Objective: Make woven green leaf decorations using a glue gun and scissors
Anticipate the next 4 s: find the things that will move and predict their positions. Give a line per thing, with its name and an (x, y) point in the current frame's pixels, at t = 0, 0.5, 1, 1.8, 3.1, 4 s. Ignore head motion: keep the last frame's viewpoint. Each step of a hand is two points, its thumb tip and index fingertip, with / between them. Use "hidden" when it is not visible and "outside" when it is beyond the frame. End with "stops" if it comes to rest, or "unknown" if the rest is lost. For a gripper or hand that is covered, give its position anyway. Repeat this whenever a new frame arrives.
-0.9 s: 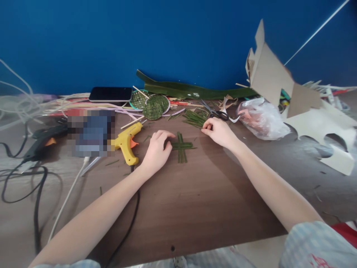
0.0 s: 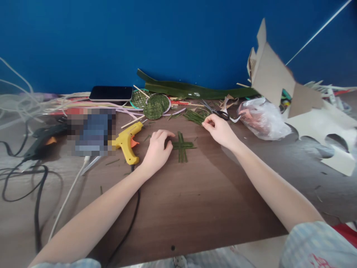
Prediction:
thin green leaf strip: (197, 123) (194, 130) (187, 139) (187, 140) (184, 133) (183, 136)
left hand: (168, 143)/(174, 139) (175, 144)/(178, 141) (176, 149)/(184, 147) stops
right hand: (203, 124)/(205, 126) (196, 130)/(191, 129) (191, 135)/(180, 138) (190, 135)/(182, 138) (188, 128)/(181, 132) (189, 138)/(189, 132)

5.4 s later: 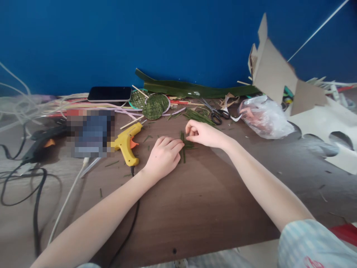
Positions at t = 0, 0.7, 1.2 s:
right hand: (188, 139)/(189, 135) (183, 133)/(181, 132) (189, 139)/(185, 135)

